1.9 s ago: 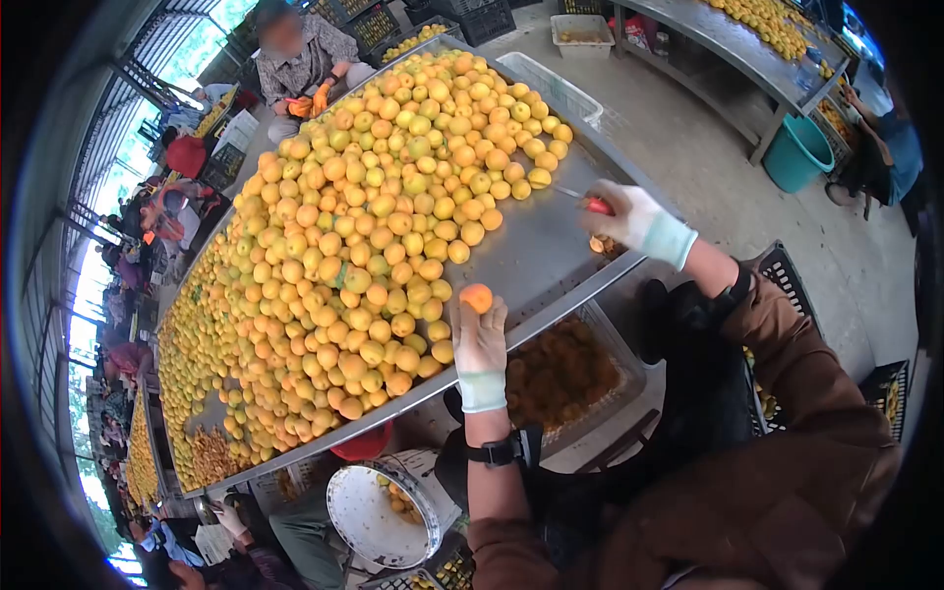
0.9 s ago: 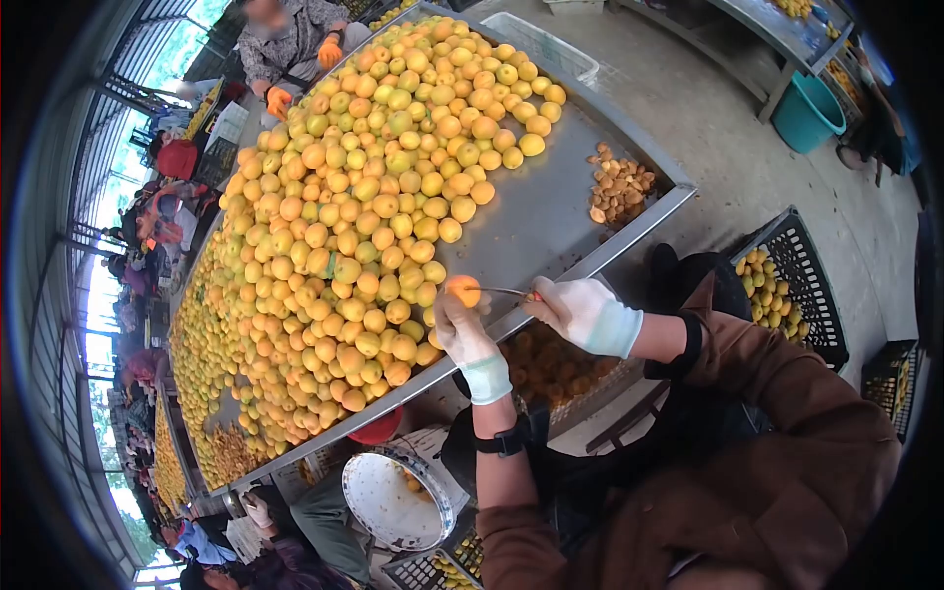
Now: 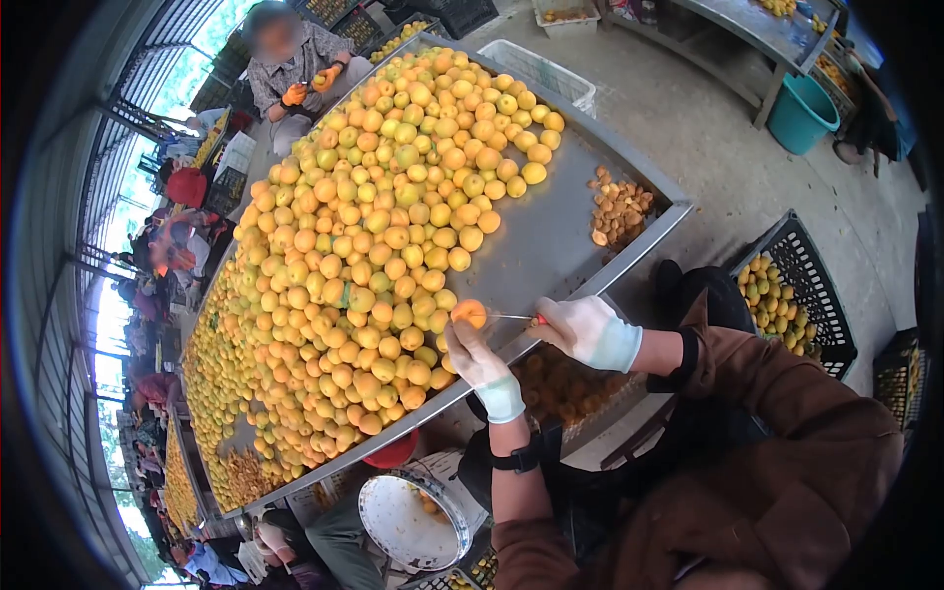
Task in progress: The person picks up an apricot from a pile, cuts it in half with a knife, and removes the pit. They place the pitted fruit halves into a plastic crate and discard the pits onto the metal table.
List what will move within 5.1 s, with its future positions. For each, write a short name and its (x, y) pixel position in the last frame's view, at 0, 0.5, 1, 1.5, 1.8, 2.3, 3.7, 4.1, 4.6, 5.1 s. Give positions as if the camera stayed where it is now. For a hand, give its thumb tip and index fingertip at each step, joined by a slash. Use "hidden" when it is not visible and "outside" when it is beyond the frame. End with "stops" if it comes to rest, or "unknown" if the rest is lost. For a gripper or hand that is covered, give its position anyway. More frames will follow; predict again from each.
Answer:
red-handled curved knife: (533, 319) (539, 317) (533, 320) (530, 318) (526, 320) (526, 326) (545, 264) (549, 257) (559, 248) (536, 280)
orange apricot: (469, 314) (481, 314) (495, 312) (498, 309) (507, 313) (493, 315) (536, 296) (538, 284) (546, 277) (523, 309)
orange apricot half: hidden hidden hidden hidden hidden hidden (514, 316) (498, 325) (554, 338) hidden
left hand: (457, 325)/(467, 315) (476, 317)/(475, 310) (473, 321)/(505, 305) (510, 315)/(496, 304) (524, 299)/(517, 298) (515, 283)/(508, 285) (524, 321)/(508, 301) (497, 342)/(496, 306) (564, 357)/(551, 319) (520, 315)/(521, 306)
right hand: (535, 333)/(551, 319) (544, 333)/(564, 320) (530, 335)/(542, 319) (529, 334)/(544, 322) (524, 337)/(538, 324) (530, 339)/(534, 325) (538, 281)/(538, 298) (539, 278)/(541, 291) (551, 264)/(547, 283) (531, 292)/(525, 292)

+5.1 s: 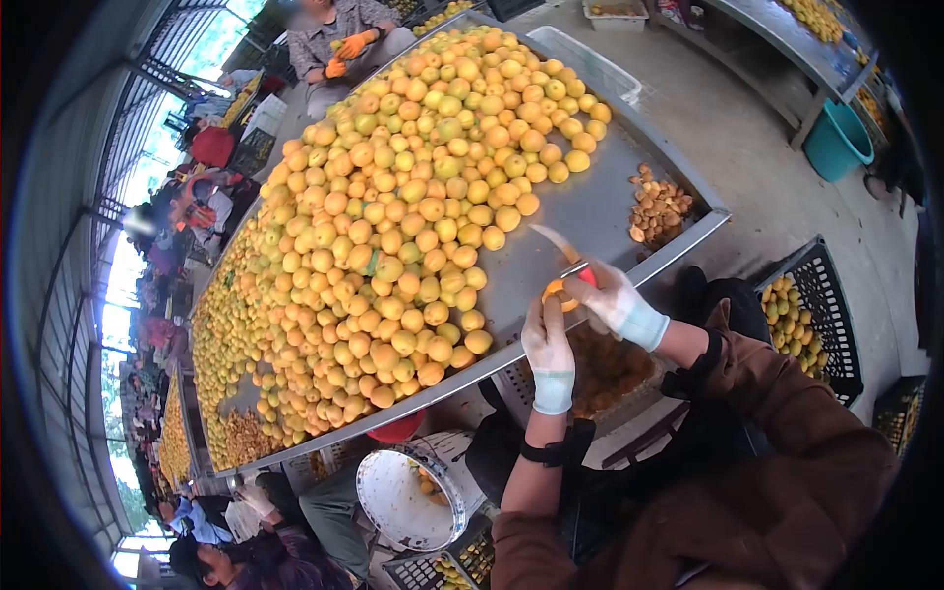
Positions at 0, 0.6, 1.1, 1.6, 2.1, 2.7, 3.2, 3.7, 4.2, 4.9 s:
red-handled curved knife: (577, 267) (616, 278) (617, 292) (614, 283) (619, 257) (630, 248) (673, 214) (718, 192) (724, 180) (730, 178)
orange apricot: (559, 295) (536, 298) (539, 297) (548, 299) (548, 300) (561, 286) (579, 264) (619, 261) (624, 222) (639, 227)
left hand: (555, 301)/(555, 292) (523, 300)/(528, 287) (525, 299)/(528, 282) (535, 299)/(539, 287) (531, 297)/(542, 286) (561, 295)/(558, 266) (579, 249)/(580, 247) (633, 244)/(616, 233) (625, 193)/(622, 214) (648, 200)/(639, 199)
right hand: (571, 279)/(563, 279) (595, 293)/(585, 284) (593, 295)/(585, 286) (596, 299)/(587, 289) (595, 263)/(591, 259) (611, 239)/(603, 249) (665, 197)/(651, 210) (699, 170)/(694, 189) (710, 160)/(705, 182) (719, 157)/(708, 175)

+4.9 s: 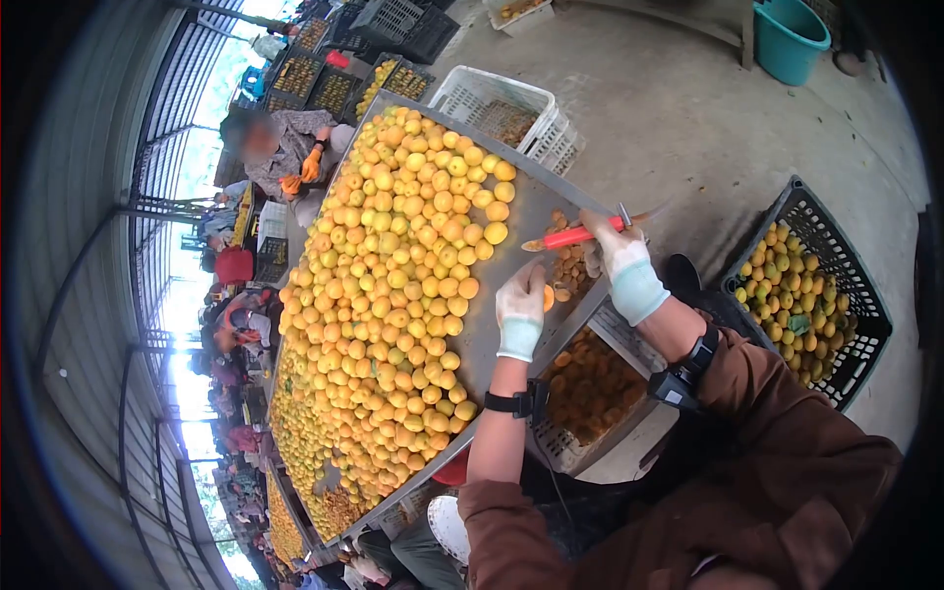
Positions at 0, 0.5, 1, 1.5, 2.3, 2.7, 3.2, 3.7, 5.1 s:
red-handled curved knife: (609, 226) (570, 250) (554, 260) (546, 269) (511, 315) (496, 348) (498, 365) (501, 373) (501, 379)
yellow apricot: hidden hidden hidden hidden (403, 331) (437, 361) (445, 373) (448, 374) (480, 370)
left hand: (542, 272)/(542, 266) (424, 273)/(422, 275) (451, 240)/(432, 252) (452, 243)/(439, 259) (386, 343)/(404, 316) (437, 367)/(428, 348) (459, 378)/(431, 362) (459, 379)/(441, 363) (469, 373)/(481, 362)
right hand: (585, 212)/(583, 234) (552, 261)/(570, 281) (536, 271)/(545, 288) (529, 282)/(540, 299) (514, 331)/(525, 323) (499, 362)/(509, 350) (500, 378)/(507, 369) (500, 389)/(514, 376) (495, 393)/(506, 377)

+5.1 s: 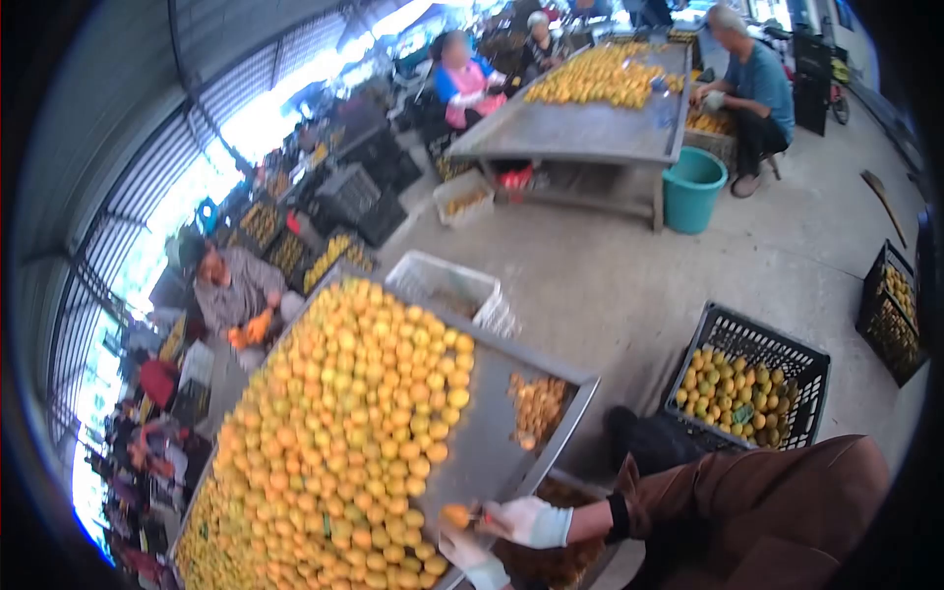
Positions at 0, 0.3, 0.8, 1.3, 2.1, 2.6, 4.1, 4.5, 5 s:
red-handled curved knife: (485, 516) (483, 519) (496, 518) (477, 501) (494, 512) (502, 463) (501, 482) (503, 490) (503, 457)
yellow apricot: (456, 516) (458, 519) (422, 529) (474, 524) (424, 532) (443, 522) (449, 524) (447, 523) (457, 519)
left hand: (447, 518)/(453, 511) (455, 516)/(466, 519) (432, 537)/(412, 530) (488, 522)/(460, 510) (422, 540)/(410, 516) (437, 527)/(430, 508) (432, 529)/(445, 515) (430, 528)/(448, 515) (441, 518)/(456, 509)
right hand: (482, 528)/(489, 515) (483, 528)/(479, 524) (498, 525)/(492, 522) (477, 519)/(477, 512) (491, 527)/(481, 528) (492, 485)/(484, 487) (482, 487)/(477, 491) (480, 497)/(474, 500) (490, 451)/(487, 465)

